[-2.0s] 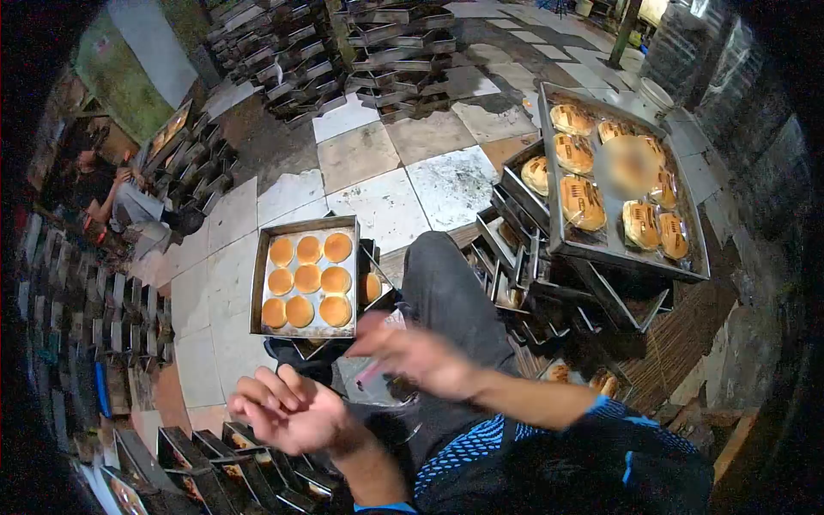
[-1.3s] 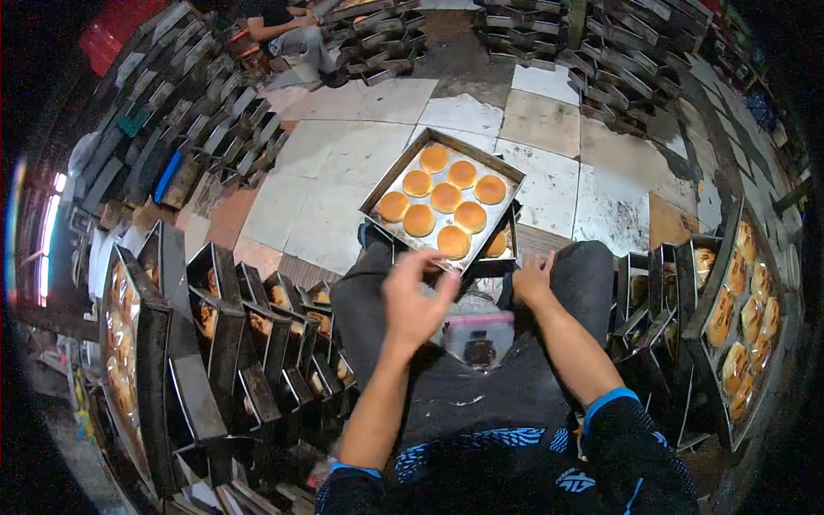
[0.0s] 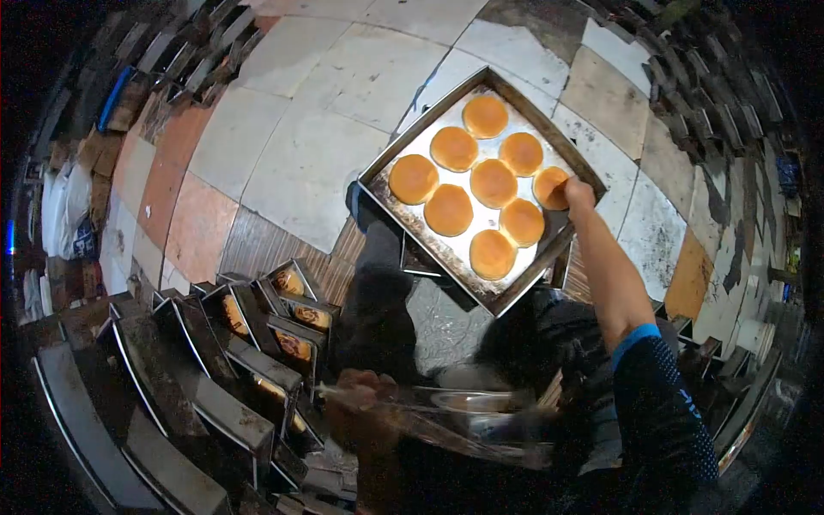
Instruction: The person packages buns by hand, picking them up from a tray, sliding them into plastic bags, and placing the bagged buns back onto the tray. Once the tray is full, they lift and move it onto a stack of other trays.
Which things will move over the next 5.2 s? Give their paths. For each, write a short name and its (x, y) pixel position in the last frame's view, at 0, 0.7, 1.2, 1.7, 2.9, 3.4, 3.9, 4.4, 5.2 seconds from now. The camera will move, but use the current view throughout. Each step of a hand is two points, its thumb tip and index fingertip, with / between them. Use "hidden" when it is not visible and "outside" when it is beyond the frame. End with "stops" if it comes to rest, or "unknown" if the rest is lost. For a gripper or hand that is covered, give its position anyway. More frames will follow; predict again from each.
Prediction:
round golden bun: (552, 188) (539, 490) outside outside (405, 417) (409, 465) (549, 207) (566, 185) (566, 185)
clear printed plastic bag: (444, 415) (458, 386) (434, 445) (394, 442) (407, 388) (407, 450) (549, 205) (566, 185) (566, 185)
clear printed plastic bag: hidden hidden hidden hidden hidden hidden hidden (532, 447) (471, 431)
left hand: (348, 391)/(362, 381) (428, 437)/(427, 408) outside outside (344, 468)/(347, 461) (362, 505)/(364, 504) (484, 446)/(475, 438) (522, 437)/(514, 426) (356, 410)/(367, 400)
right hand: (571, 177)/(572, 188) (556, 487)/(554, 451) outside outside (454, 442)/(459, 443) (457, 497)/(452, 488) (579, 228)/(575, 225) (554, 441)/(554, 436) (528, 196)/(527, 205)

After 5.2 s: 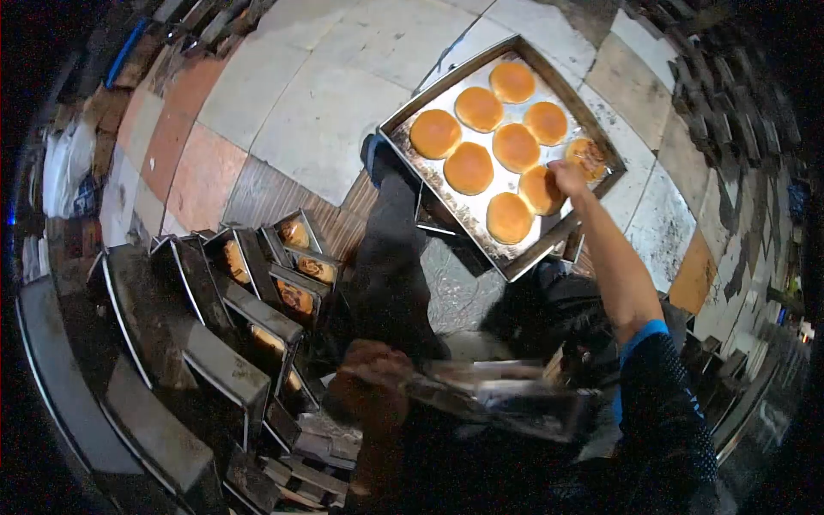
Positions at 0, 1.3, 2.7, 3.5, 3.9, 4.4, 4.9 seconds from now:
round golden bun: (541, 189) (564, 444) (409, 448) (498, 485) (425, 399) (425, 388) (431, 371)
clear printed plastic bag: (489, 393) (433, 391) (392, 399) (488, 456) (424, 385) (424, 380) (430, 365)
left hand: (366, 363)/(378, 353) (391, 440)/(392, 423) outside/(418, 488) outside/(458, 514) (378, 467)/(378, 466) (376, 459)/(378, 455) (351, 443)/(357, 426)
right hand: (549, 165)/(547, 174) (599, 470)/(583, 433) outside outside (486, 451)/(490, 447) (484, 414)/(488, 424) (457, 437)/(455, 386)

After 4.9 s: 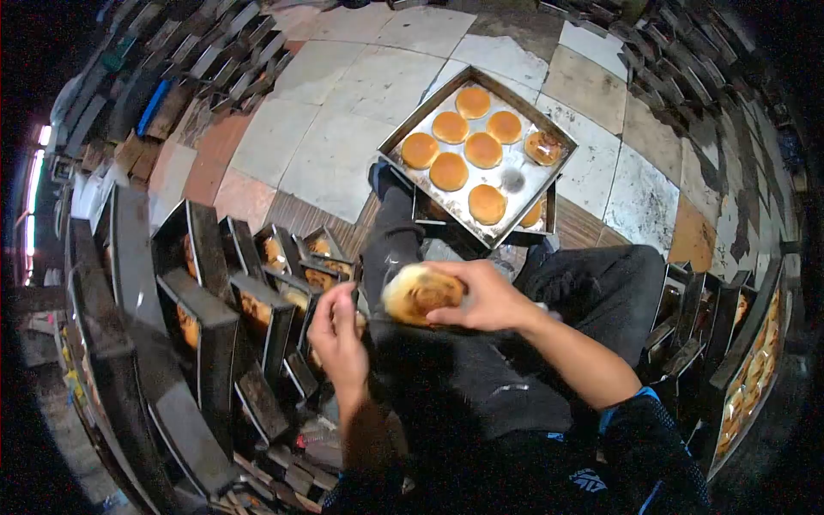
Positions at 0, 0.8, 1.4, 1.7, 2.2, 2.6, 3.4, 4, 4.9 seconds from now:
round golden bun: (422, 295) (523, 169) stops
round golden bun: (487, 203) (487, 203) (485, 203) (495, 212) (520, 244) (435, 307) (434, 266) (469, 341) (425, 310)
clear printed plastic bag: (422, 295) (523, 169) stops
clear printed plastic bag: hidden (516, 324) (425, 278) (492, 303) (435, 269) (347, 235) (432, 272) (468, 335) (426, 310)
left hand: (347, 294)/(354, 290) (521, 319)/(509, 315) (369, 275)/(371, 276) (379, 262)/(384, 265) (391, 261)/(393, 259) (395, 391)/(463, 291) (409, 332)/(444, 274) (427, 366)/(410, 335) (371, 350)/(374, 354)
right hand: (436, 312)/(429, 269) (540, 316)/(542, 311) (491, 197)/(494, 206) (476, 191)/(491, 190) (552, 255)/(533, 236) (497, 416)/(479, 407) (485, 447)/(481, 436) (523, 333)/(512, 331) (461, 301)/(470, 318)

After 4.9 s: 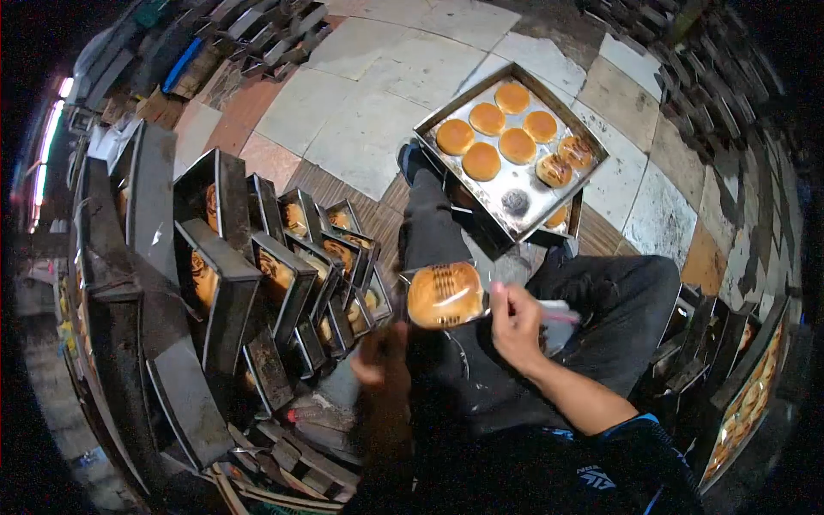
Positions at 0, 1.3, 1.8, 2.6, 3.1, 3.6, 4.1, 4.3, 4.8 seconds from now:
round golden bun: (445, 295) (518, 199) stops
round golden bun: (482, 161) (482, 161) (482, 161) (524, 162) (552, 311) (507, 395) (475, 386) (467, 321) (457, 265)
clear printed plastic bag: (445, 295) (518, 199) stops
clear printed plastic bag: hidden (537, 308) (439, 232) (487, 258) (448, 263) (361, 247) (316, 307) (415, 298) (449, 265)
left hand: (393, 326)/(395, 331) (550, 311)/(534, 306) (396, 250)/(399, 248) (396, 246)/(406, 243) (405, 284)/(433, 241) outside/(530, 329) outside/(401, 331) (454, 421)/(434, 284) (418, 294)/(460, 244)
right hand: (493, 286)/(498, 304) (575, 304)/(573, 298) (520, 179)/(510, 182) (553, 164)/(542, 159) (572, 357)/(584, 309) (548, 446)/(531, 465) (535, 453)/(513, 464) (519, 418)/(492, 415) (492, 418)/(496, 410)

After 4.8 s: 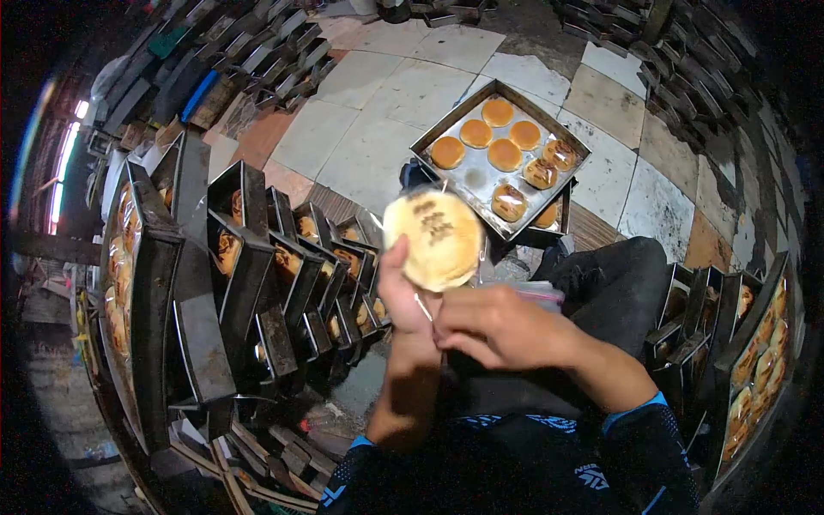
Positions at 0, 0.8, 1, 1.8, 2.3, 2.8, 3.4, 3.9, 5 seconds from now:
round golden bun: (433, 239) (439, 283) (422, 261) (420, 303) (475, 189) (469, 178) stops
round golden bun: (447, 152) (447, 152) (447, 152) (447, 152) (447, 152) (447, 152) (447, 152) (439, 152) (425, 318)
clear printed plastic bag: (430, 245) (443, 293) (427, 268) (422, 306) (476, 190) (469, 178) stops
clear printed plastic bag: hidden hidden hidden hidden hidden (528, 295) (442, 236) (454, 222) (356, 289)
left hand: (387, 242)/(423, 210) (386, 293)/(386, 278) (385, 277)/(380, 269) (378, 312)/(376, 320) (411, 252)/(412, 253) (520, 290)/(515, 286) (381, 241)/(385, 241) (401, 226)/(409, 230) (346, 376)/(350, 237)
right hand: (454, 347)/(457, 340) (476, 256)/(475, 242) (455, 249)/(456, 243) (466, 277)/(468, 275) (487, 172)/(492, 176) (537, 283)/(535, 279) (469, 159)/(470, 161) (431, 154)/(448, 138) (487, 362)/(452, 348)

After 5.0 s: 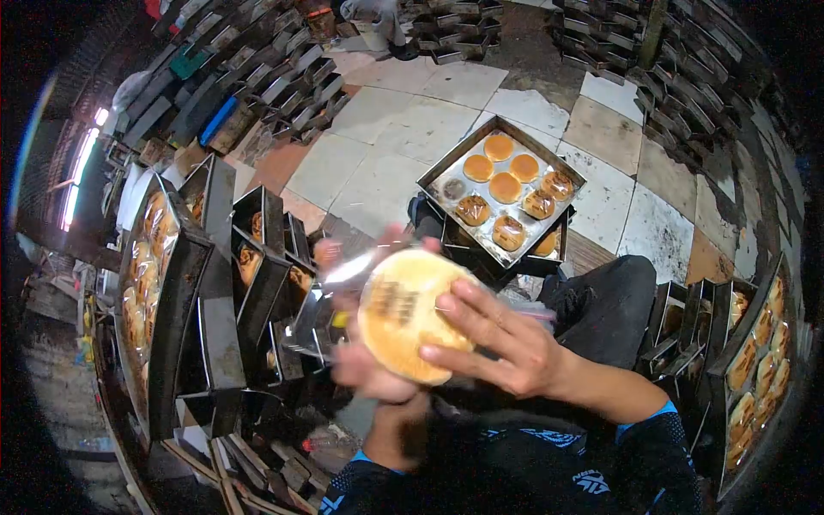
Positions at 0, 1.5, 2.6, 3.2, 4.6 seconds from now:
round golden bun: (415, 315) (425, 288) (419, 317) (449, 185) (449, 185)
clear printed plastic bag: (360, 296) (429, 294) (421, 320) (449, 185) (449, 185)
left hand: (345, 343)/(355, 246) (384, 295)/(384, 289) (365, 287)/(366, 285) (499, 311)/(504, 304) (397, 265)/(404, 266)
right hand: (465, 352)/(432, 333) (453, 267)/(455, 261) (415, 297)/(411, 267) (498, 252)/(500, 258) (538, 153)/(538, 158)

